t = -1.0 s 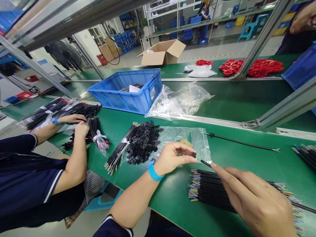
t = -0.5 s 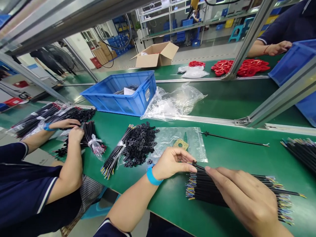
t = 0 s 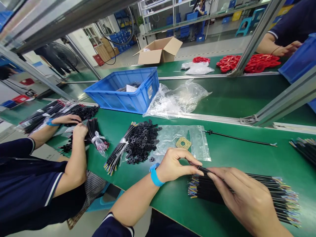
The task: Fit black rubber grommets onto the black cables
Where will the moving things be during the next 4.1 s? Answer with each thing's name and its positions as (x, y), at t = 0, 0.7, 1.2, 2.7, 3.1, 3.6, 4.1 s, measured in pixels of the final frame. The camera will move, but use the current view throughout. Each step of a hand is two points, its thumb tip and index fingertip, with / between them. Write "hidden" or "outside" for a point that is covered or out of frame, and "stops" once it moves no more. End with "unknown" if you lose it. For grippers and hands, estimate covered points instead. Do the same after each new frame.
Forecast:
black cable with colored wire ends: (242, 183) (235, 182) (240, 167) (239, 142) stops
black rubber grommet: (201, 169) (207, 173) (209, 161) (211, 141) stops
left hand: (207, 175)/(201, 167) (210, 181)/(206, 170) (195, 164)/(192, 151) (154, 127)/(155, 128) (157, 143)/(158, 140) (164, 141)/(167, 136) (169, 136)/(172, 132)
right hand: (212, 174)/(208, 170) (212, 176)/(210, 174) (216, 163)/(213, 159) (213, 174)/(212, 168) (214, 173)/(216, 173) (212, 161)/(210, 157) (200, 155)/(196, 152)

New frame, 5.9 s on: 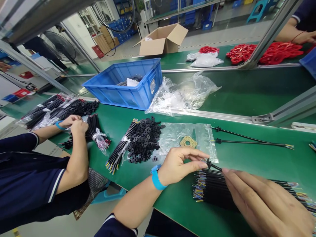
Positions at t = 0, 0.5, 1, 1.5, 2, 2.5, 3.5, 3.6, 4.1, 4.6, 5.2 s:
black cable with colored wire ends: (252, 182) (256, 190) (252, 187) (270, 160) (247, 140) stops
black rubber grommet: (208, 163) (214, 172) (214, 175) (229, 151) (216, 132) stops
black cable with colored wire ends: hidden hidden hidden hidden hidden hidden (245, 169) (245, 169) (254, 162) (240, 164) (237, 165)
black rubber grommet: hidden hidden hidden hidden hidden (159, 163) (158, 169) (162, 167) (193, 132) (192, 139) (193, 141)
left hand: (209, 167)/(208, 156) (213, 173)/(215, 170) (214, 176)/(217, 175) (158, 132)/(159, 126) (155, 159)/(152, 155) (159, 169)/(160, 168) (158, 173)/(160, 167) (162, 172)/(162, 165) (191, 133)/(192, 129) (188, 138)/(192, 137) (190, 139)/(194, 140)
right hand: (229, 178)/(232, 170) (224, 176)/(220, 172) (223, 179)/(218, 176) (234, 159)/(231, 152) (224, 170)/(220, 164) (220, 176)/(219, 174) (208, 154)/(204, 151) (209, 154)/(204, 150) (236, 156)/(227, 139) (227, 159)/(219, 145) (236, 173)/(215, 156)

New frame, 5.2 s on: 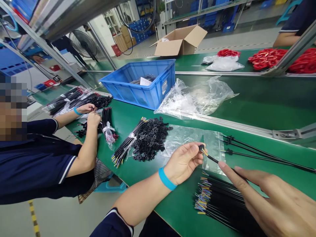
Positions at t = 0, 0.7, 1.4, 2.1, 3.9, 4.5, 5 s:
black cable with colored wire ends: (249, 182) (253, 188) (257, 194) (256, 200) (263, 160) (263, 160) hidden
black rubber grommet: (201, 148) (205, 154) (210, 168) (216, 182) (226, 148) (226, 148) hidden
black rubber grommet: hidden hidden hidden hidden hidden (175, 127) (190, 136)
left hand: (199, 146)/(203, 147) (213, 163)/(206, 152) (224, 187)/(214, 168) (229, 197)/(225, 182) (172, 130)/(173, 130) (173, 129)/(176, 127) (190, 137)/(191, 134)

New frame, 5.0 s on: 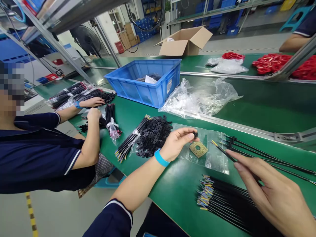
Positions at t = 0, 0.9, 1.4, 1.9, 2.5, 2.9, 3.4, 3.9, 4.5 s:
black cable with colored wire ends: (257, 178) (257, 183) (259, 184) (258, 189) (255, 187) (270, 164) (272, 163) hidden hidden
black rubber grommet: (195, 134) (204, 145) (211, 160) (215, 167) (219, 171) (241, 155) (233, 150) hidden hidden
black rubber grommet: hidden hidden hidden hidden hidden hidden hidden (173, 122) (181, 125)
left hand: (196, 135)/(196, 132) (205, 149)/(206, 143) (214, 167)/(209, 157) (220, 173)/(218, 166) (221, 178)/(222, 169) (168, 119)/(167, 115) (173, 129)/(173, 127) (175, 123)/(177, 121) (183, 128)/(182, 122)
right hand: (238, 167)/(227, 152) (244, 180)/(229, 159) (244, 182)/(230, 166) (231, 175)/(225, 172) (226, 172)/(221, 173) (248, 165)/(246, 156) (231, 175)/(227, 171) unknown

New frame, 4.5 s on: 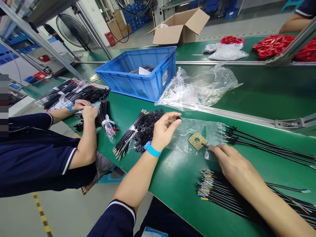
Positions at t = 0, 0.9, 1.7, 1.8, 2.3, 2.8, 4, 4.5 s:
black cable with colored wire ends: (254, 178) (251, 166) (255, 176) (252, 176) (254, 178) (252, 178) hidden hidden
black rubber grommet: (178, 118) (199, 135) (209, 155) (210, 159) (212, 164) (215, 161) hidden hidden
left hand: (180, 121)/(179, 115) (201, 140)/(201, 133) (218, 168)/(216, 154) (218, 170)/(217, 157) (216, 172)/(219, 162) (212, 166)/(216, 148) (162, 121)/(164, 118) (175, 127)/(177, 124)
right hand: (221, 155)/(209, 149) (236, 158)/(222, 142) (227, 165)/(221, 161) (224, 166)/(220, 165) (218, 165)/(214, 170) (227, 166)/(222, 164) unknown

